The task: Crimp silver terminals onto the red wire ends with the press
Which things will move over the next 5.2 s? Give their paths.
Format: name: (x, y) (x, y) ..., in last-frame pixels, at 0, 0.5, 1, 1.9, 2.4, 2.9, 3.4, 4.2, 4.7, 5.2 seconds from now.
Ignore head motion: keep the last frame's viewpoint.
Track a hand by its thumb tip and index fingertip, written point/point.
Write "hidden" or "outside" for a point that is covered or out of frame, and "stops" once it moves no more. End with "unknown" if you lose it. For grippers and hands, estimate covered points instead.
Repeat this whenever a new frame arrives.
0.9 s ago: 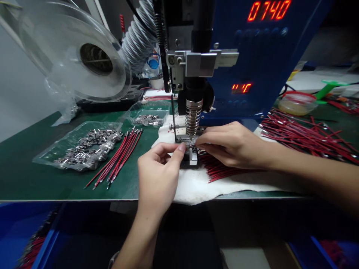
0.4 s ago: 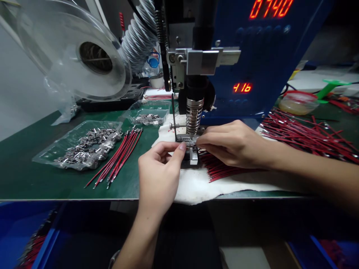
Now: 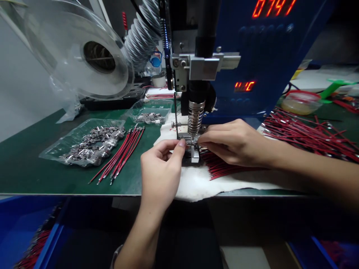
red wire with silver terminal: (196, 143) (196, 143) (197, 143) (198, 143) (199, 157) (201, 161) (201, 161) (202, 162) (221, 167) (122, 141)
left hand: (188, 140)/(186, 147) (188, 141)/(186, 146) (188, 141)/(186, 147) (187, 141)/(186, 147) (178, 137)/(181, 149) (179, 138)/(182, 150) (178, 138)/(181, 150) (178, 137)/(182, 150) (226, 179)/(238, 189) (130, 137)/(121, 140)
right hand: (207, 146)/(200, 146) (207, 146)/(200, 145) (207, 146)/(201, 146) (208, 146)/(205, 147) (215, 163)/(204, 161) (215, 169)/(206, 162) (214, 163)/(206, 160) (216, 161)/(210, 164) (223, 170)/(223, 169) (218, 169)/(214, 160)

